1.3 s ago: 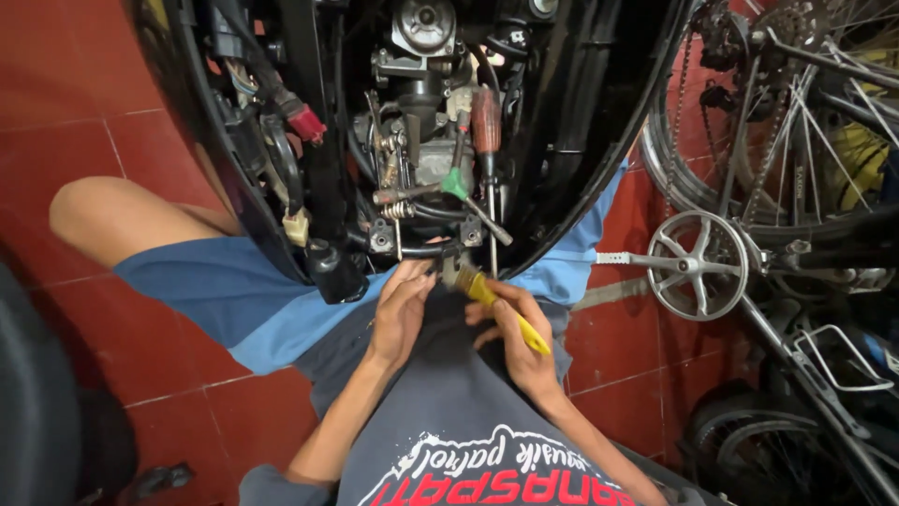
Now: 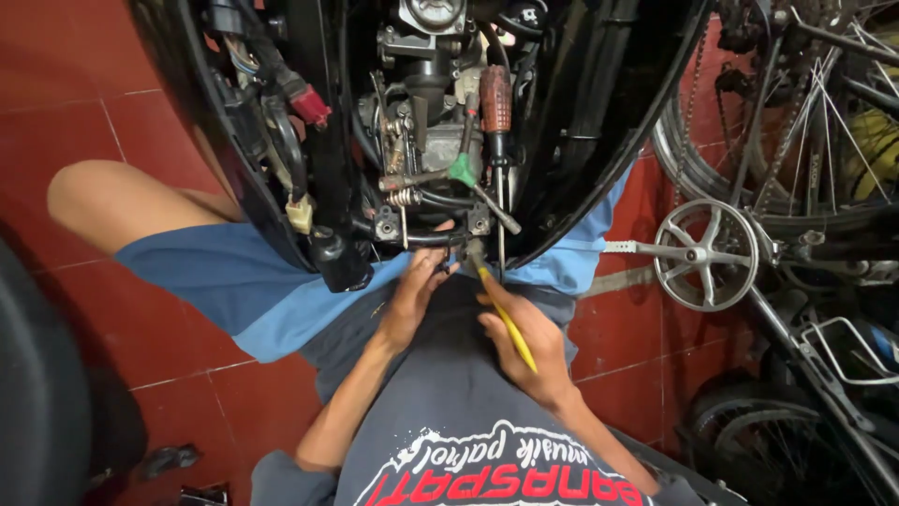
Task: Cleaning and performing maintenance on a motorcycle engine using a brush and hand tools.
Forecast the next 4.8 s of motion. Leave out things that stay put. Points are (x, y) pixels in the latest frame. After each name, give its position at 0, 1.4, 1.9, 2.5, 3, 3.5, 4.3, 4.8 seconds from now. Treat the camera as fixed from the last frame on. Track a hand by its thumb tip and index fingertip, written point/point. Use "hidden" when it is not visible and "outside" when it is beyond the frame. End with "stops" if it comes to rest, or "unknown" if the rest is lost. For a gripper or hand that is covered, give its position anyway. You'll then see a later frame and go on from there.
yellow-handled brush: (500, 306) (484, 307) (491, 311) (495, 323) (498, 315) (501, 217) (473, 212) (587, 242)
left hand: (434, 261)/(445, 226) (406, 257)/(425, 239) (408, 257)/(427, 228) (409, 258)/(428, 221) (418, 256)/(433, 233) (442, 309)/(434, 263) (414, 263)/(423, 238) (555, 295)/(566, 266)
right hand: (486, 313)/(487, 275) (472, 309)/(461, 294) (485, 313)/(471, 300) (483, 325)/(473, 314) (492, 315)/(479, 306) (497, 255)/(484, 202) (460, 218)/(464, 193) (566, 284)/(578, 253)

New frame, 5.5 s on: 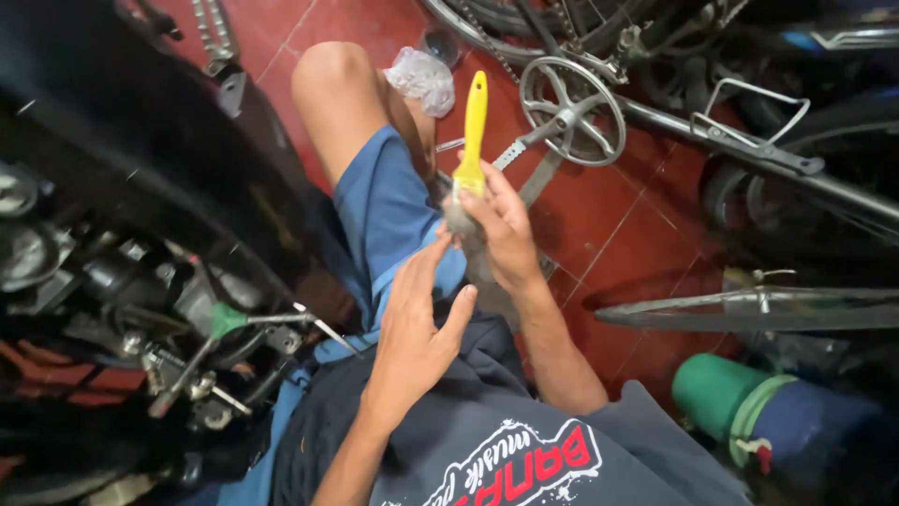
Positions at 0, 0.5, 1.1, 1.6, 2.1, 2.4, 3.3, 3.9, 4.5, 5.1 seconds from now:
yellow-handled brush: (471, 155) (477, 178) (509, 208) (479, 246) (432, 306) stops
green Y-shaped socket wrench: (225, 320) (225, 320) (225, 320) (225, 320) (225, 320) (195, 332) (206, 332) (208, 329) (216, 319) (215, 320)
left hand: (471, 288)/(450, 232) (470, 278)/(463, 239) (510, 228)/(502, 205) (489, 287)/(496, 260) outside (108, 475)/(67, 467) (107, 478)/(74, 473) (110, 475)/(75, 472) (101, 473)/(79, 464) (109, 466)/(77, 460)
right hand: (460, 189)/(462, 155) (476, 193)/(481, 187) (520, 241)/(525, 249) (471, 214)/(463, 180) (176, 456)/(133, 452) (127, 447)/(89, 444) (130, 430)/(91, 428) (128, 423)/(92, 422) (151, 412)/(122, 405) (153, 413)/(128, 403)

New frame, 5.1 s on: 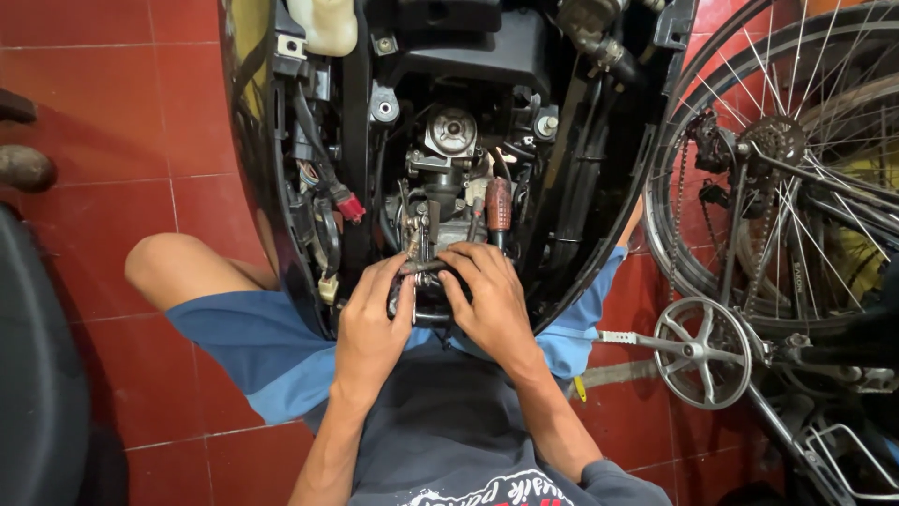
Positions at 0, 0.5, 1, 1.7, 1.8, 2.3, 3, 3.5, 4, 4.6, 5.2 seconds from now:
metal latch with spring: (414, 236) (414, 236) (414, 236) (414, 236) (414, 236) (414, 236) (414, 236) (423, 236) (462, 208) (524, 266) (589, 327)
green Y-shaped socket wrench: (465, 260) (465, 262) (467, 262) (468, 260) (472, 258) (470, 262) hidden hidden (467, 263) (476, 276) (476, 276)
left hand: (411, 275)/(408, 255) (408, 276)/(413, 257) (420, 283)/(409, 246) (415, 280)/(413, 258) (415, 280)/(414, 259) (415, 279)/(416, 256) (427, 275)/(422, 259) (427, 280)/(417, 268) (433, 281)/(416, 270) (426, 301)/(429, 286) (606, 373)/(563, 289)
right hand: (440, 273)/(436, 254) (437, 273)/(430, 251) (438, 275)/(433, 258) (468, 250)/(465, 222) (476, 260)/(472, 243) (558, 271)/(524, 267) (410, 234)/(438, 210) (412, 239)/(424, 220) (466, 203)/(481, 185) (542, 251)/(519, 235) (644, 311)/(590, 315)

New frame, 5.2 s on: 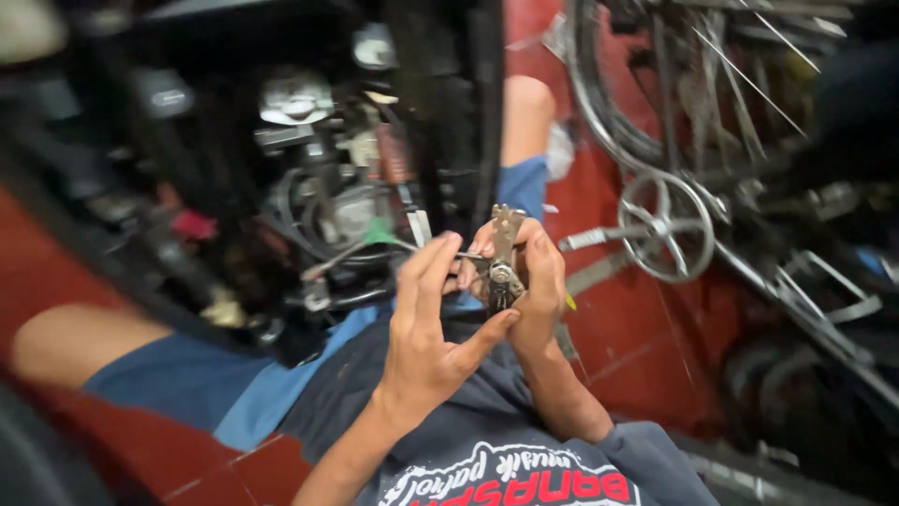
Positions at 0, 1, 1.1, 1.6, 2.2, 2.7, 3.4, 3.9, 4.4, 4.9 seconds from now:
metal latch with spring: (501, 264) (637, 289) (630, 294) (572, 325) (563, 323) hidden hidden hidden (560, 312) (560, 312)
red-handled screwdriver: (403, 186) (403, 186) (403, 186) (403, 186) (403, 186) (403, 186) (403, 186) (403, 186) (424, 211) (422, 201)
left hand: (521, 314)/(448, 240) (582, 315)/(578, 310) (585, 322)/(580, 310) (579, 328)/(576, 318) (581, 321)/(580, 313) (600, 304)/(620, 282) (337, 282)/(312, 261) (392, 240)/(381, 213) (416, 186)/(391, 132) (421, 182)/(396, 137)
right hand: (547, 231)/(496, 253) (597, 288)/(606, 290) (595, 294)/(603, 293) (558, 316)/(575, 328) (548, 330)/(574, 337) (631, 223)/(653, 215) (418, 313)/(408, 316) (408, 317)/(397, 311) (446, 326)/(447, 305) (440, 326)/(451, 309)

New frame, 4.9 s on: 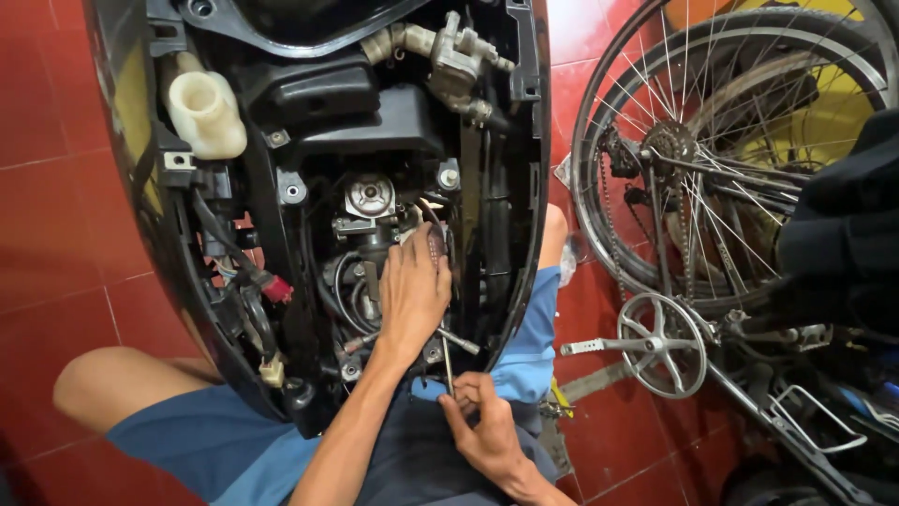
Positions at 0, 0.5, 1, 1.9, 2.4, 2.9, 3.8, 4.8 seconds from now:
red-handled screwdriver: (440, 281) (437, 290) (448, 297) (546, 377) (606, 387) (571, 437) (548, 446) hidden
left hand: (442, 264)/(425, 225) (436, 267)/(401, 229) (413, 250)/(411, 229) (615, 385)/(619, 353) (622, 415)/(605, 388) (597, 436)/(591, 420) (587, 435)/(584, 421) (546, 459)/(564, 443)
right hand: (444, 402)/(456, 385) (459, 405)/(470, 376) (485, 412)/(471, 404) (560, 413)/(553, 406) (605, 402)/(593, 408) (566, 444)/(559, 443) (533, 446)/(541, 449) (577, 329)/(585, 321)

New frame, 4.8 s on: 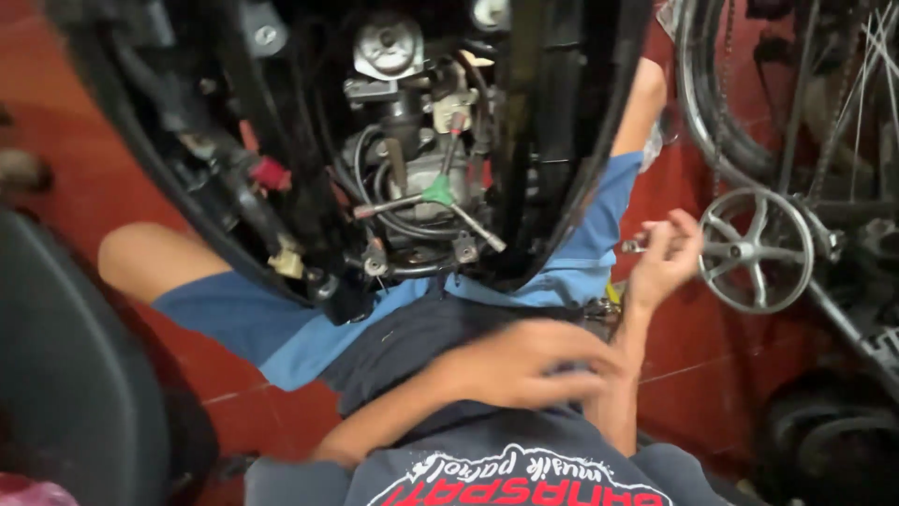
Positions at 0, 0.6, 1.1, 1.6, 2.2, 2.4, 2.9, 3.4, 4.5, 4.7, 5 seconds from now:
green Y-shaped socket wrench: (438, 193) (434, 193) (434, 207) (430, 212) (421, 206) stops
small gray sandpaper piece: (396, 160) (396, 160) (396, 160) (396, 160) (396, 160) (396, 160) (387, 162) (442, 234) (442, 313) (438, 298) (455, 277)
left hand: (590, 381)/(616, 367) (413, 212)/(409, 192) (407, 218)/(407, 213) (407, 221)/(407, 218) (401, 214)/(401, 209) (397, 206)/(394, 201) (383, 185)/(361, 160) (421, 258)/(424, 259) (419, 331)/(419, 334) (410, 305)/(398, 291) (432, 315)/(446, 281)
right hand: (662, 226)/(674, 218) (521, 257)/(563, 231) (523, 262)/(563, 238) (526, 258)/(568, 236) (524, 262)/(566, 240) (524, 261)/(565, 239) (521, 263)/(562, 241) (444, 326)/(450, 284) (439, 329)/(435, 306) (437, 324)/(439, 318) (449, 297)/(448, 313)

